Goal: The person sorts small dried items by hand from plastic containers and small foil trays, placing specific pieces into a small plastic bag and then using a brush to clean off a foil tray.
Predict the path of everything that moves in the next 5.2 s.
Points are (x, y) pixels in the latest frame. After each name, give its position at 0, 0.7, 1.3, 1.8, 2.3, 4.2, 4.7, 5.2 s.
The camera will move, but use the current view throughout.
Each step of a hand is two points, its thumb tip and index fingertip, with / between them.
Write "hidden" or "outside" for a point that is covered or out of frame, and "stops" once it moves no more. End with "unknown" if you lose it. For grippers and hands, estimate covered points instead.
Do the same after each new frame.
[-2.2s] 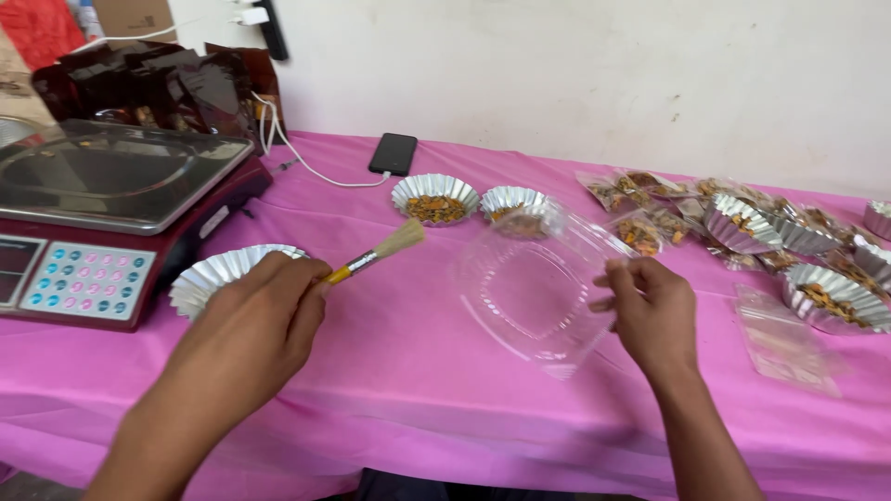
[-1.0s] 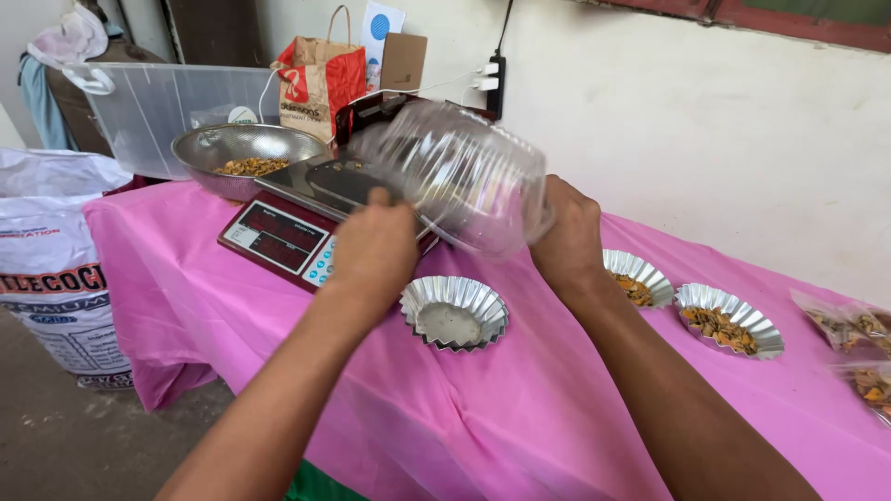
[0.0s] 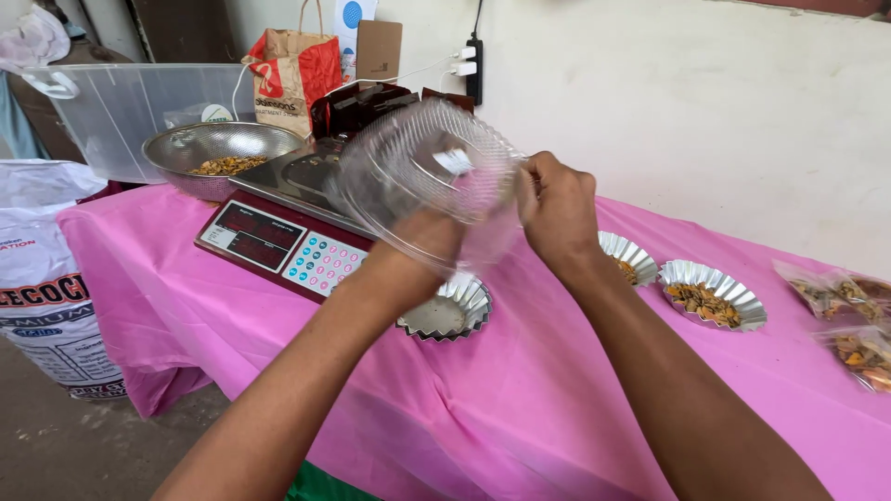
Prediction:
clear plastic clamshell container: (429, 184) (439, 182) outside hidden hidden (815, 494) (827, 477) (827, 477)
yellow-handled paintbrush: hidden hidden (545, 300) outside outside hidden outside outside
left hand: (426, 233)/(433, 226) (418, 214)/(424, 221) (484, 309)/(486, 306) (588, 413)/(608, 405) outside unknown
right hand: (520, 178)/(521, 183) (526, 182)/(530, 184) outside unknown

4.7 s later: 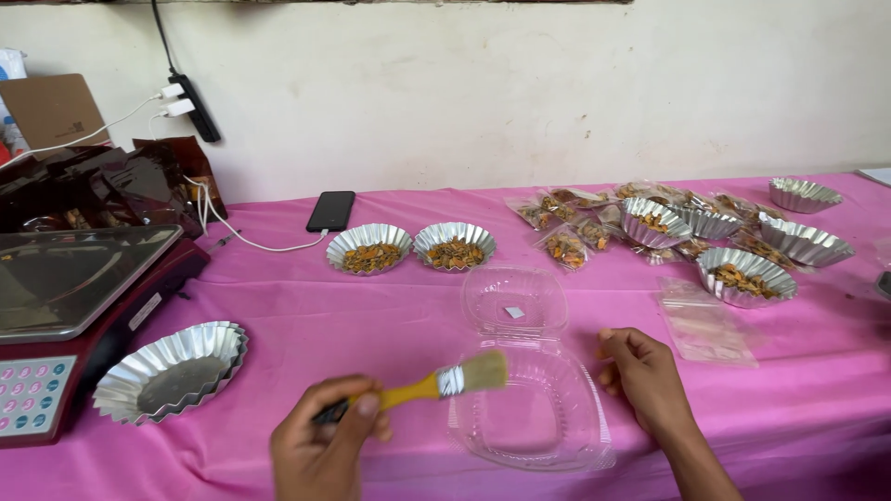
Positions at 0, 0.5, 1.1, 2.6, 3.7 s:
clear plastic clamshell container: (523, 373) (523, 373) (523, 373) (523, 324) (549, 315)
yellow-handled paintbrush: (420, 388) (539, 343) (563, 357) stops
left hand: (369, 394)/(371, 386) (472, 334)/(467, 323) (481, 391)/(407, 317) (461, 385)/(452, 349) (476, 386)/(490, 365)
right hand: (603, 335)/(603, 352) (584, 350)/(602, 374) (586, 328)/(622, 363) (584, 340)/(567, 331) (619, 336)/(616, 321)

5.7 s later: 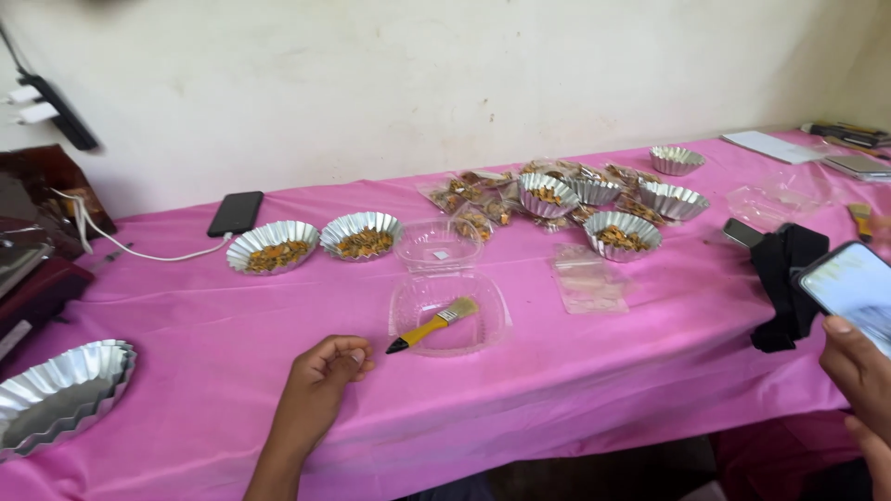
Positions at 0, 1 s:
right hand: (845, 421)/(834, 324) (820, 379)/(811, 345)

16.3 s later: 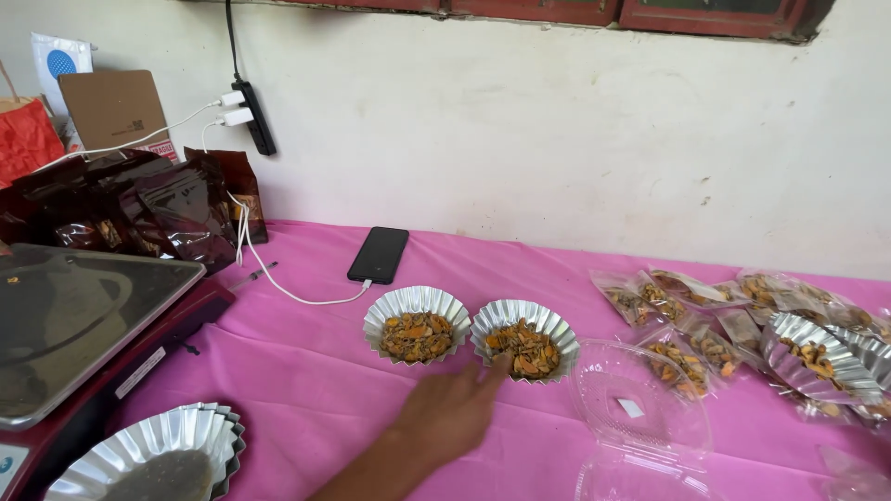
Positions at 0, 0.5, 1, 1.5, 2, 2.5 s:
fluted foil tray of dried pieces: (525, 341) (525, 350) (512, 360) (473, 488) outside outside
left hand: (479, 401)/(500, 356) (498, 404)/(503, 395) (477, 413)/(484, 393) outside outside outside

